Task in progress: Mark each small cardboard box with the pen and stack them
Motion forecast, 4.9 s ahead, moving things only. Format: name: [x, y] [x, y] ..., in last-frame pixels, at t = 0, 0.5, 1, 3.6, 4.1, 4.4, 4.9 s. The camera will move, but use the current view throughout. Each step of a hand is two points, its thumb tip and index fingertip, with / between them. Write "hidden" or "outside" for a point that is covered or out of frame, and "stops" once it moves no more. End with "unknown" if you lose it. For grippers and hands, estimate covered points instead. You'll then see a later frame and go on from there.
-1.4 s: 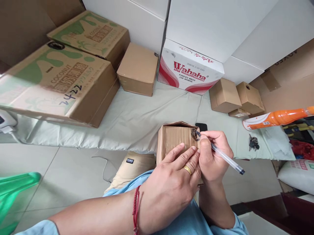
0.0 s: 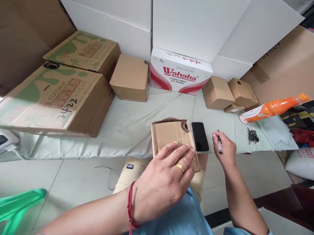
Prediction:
small taped cardboard box: [173, 140] [160, 141] [174, 145] hidden [171, 111] [172, 112] [175, 113]
clear pen with black grip: [219, 143] [218, 134] stops
black smartphone: [200, 136] [200, 136] [202, 135] [206, 109] [204, 135] stops
left hand: [193, 174]/[196, 163] [167, 172]/[178, 156] [163, 153]/[151, 117] unknown
right hand: [215, 136]/[213, 134] [211, 137]/[217, 130] [196, 143]/[206, 136] [187, 124]/[210, 110] [198, 143]/[208, 135] [198, 143]/[207, 135] [188, 120]/[182, 116]

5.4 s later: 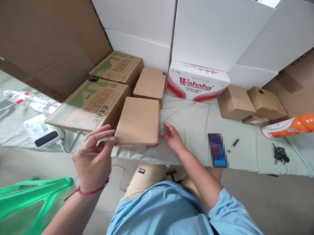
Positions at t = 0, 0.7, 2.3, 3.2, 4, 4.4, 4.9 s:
small taped cardboard box: [138, 122] [138, 115] [138, 113] stops
plain oblong cardboard box: [236, 103] [236, 103] [241, 108] [185, 145] [179, 143] [182, 144] [187, 141]
left hand: [116, 138]/[117, 136] [144, 143]/[145, 140] [152, 143]/[153, 140] [158, 161]/[163, 151] [155, 150]/[160, 152] [157, 151]/[160, 154] [168, 160]/[163, 158]
right hand: [161, 134]/[161, 128] [180, 145]/[180, 146] [247, 115]/[255, 113] [211, 160]/[207, 150] [203, 174]/[210, 154] [213, 178]/[212, 157] [211, 170]/[216, 154]

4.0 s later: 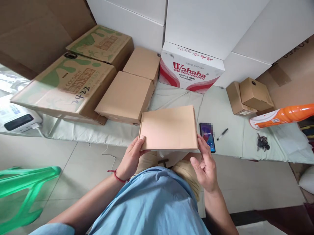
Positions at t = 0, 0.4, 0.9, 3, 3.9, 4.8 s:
plain oblong cardboard box: [168, 129] [174, 128] [181, 127] [184, 139] [183, 141] [177, 130]
left hand: [144, 136]/[150, 139] [146, 137]/[149, 140] [157, 146]/[152, 144] [151, 144]/[149, 132] [149, 145]/[146, 134] [161, 160]/[171, 153]
right hand: [191, 158]/[198, 139] [199, 160]/[200, 141] [199, 155]/[205, 140] [226, 165]/[212, 147] [210, 154]/[193, 159] [186, 143]/[183, 140]

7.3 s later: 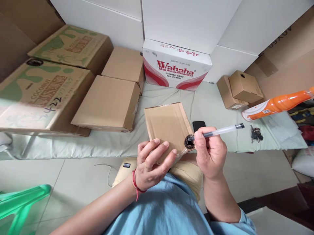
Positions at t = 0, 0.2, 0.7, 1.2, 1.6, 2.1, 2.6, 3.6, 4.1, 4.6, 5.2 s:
clear pen with black grip: [218, 132] [221, 133] [237, 148] [222, 147] [222, 149] [231, 150] [244, 153] [224, 138] stops
plain oblong cardboard box: [168, 129] [168, 129] [170, 129] [169, 129] [169, 129] [170, 129] [170, 129] [160, 149] [168, 124] [170, 114] [168, 91]
left hand: [167, 156]/[176, 154] [167, 155]/[176, 154] [167, 155]/[177, 154] [167, 157]/[177, 154] [167, 157]/[176, 154] [167, 155]/[177, 154] [167, 155]/[176, 153] [130, 176]/[122, 160] [142, 138]/[143, 133] [150, 130]/[145, 124] [172, 118]/[174, 106]
right hand: [196, 133]/[195, 138] [199, 133]/[197, 136] [208, 139]/[206, 141] [196, 141]/[194, 142] [196, 143]/[194, 145] [206, 143]/[203, 147] [220, 143]/[216, 145] [220, 141]/[224, 133] [203, 146]/[204, 135] [199, 115]/[203, 107] [180, 101]/[179, 101]

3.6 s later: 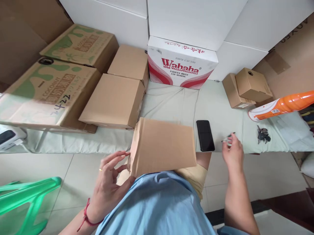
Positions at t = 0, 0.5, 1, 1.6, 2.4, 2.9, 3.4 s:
black smartphone: [205, 135] [205, 135] [205, 135] [205, 135] [204, 132] [204, 132] [198, 100]
plain oblong cardboard box: [163, 147] [172, 123] [173, 113] [170, 89] [173, 89] [173, 88] [171, 89]
left hand: [134, 173]/[126, 157] [145, 136]/[146, 131] [154, 128]/[149, 123] [176, 116]/[178, 105] [165, 108]/[165, 98] [169, 107]/[167, 95] [169, 108]/[167, 96]
right hand: [224, 141]/[229, 133] [207, 145]/[208, 135] [203, 114]/[207, 106] [184, 99]/[183, 99] [198, 139]/[211, 133] [197, 139]/[209, 133] [180, 116]/[207, 102]

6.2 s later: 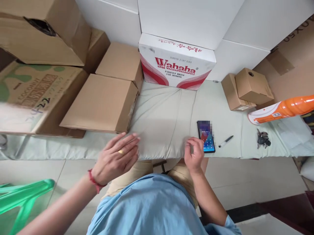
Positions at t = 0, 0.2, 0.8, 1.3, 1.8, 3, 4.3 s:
small flat cardboard box: [254, 86] [254, 86] [247, 84] [247, 85] [237, 86] [165, 125] [153, 140]
left hand: [134, 147]/[138, 143] [139, 141]/[142, 137] [136, 141]/[140, 138] [136, 141]/[141, 137] [137, 143]/[142, 138] [145, 136]/[151, 134] [129, 143]/[120, 128]
right hand: [191, 144]/[187, 141] [232, 119]/[239, 111] [244, 71]/[260, 72] [235, 77]/[251, 72] [228, 90]/[234, 76] [192, 143]/[195, 132] [171, 171]/[181, 150]

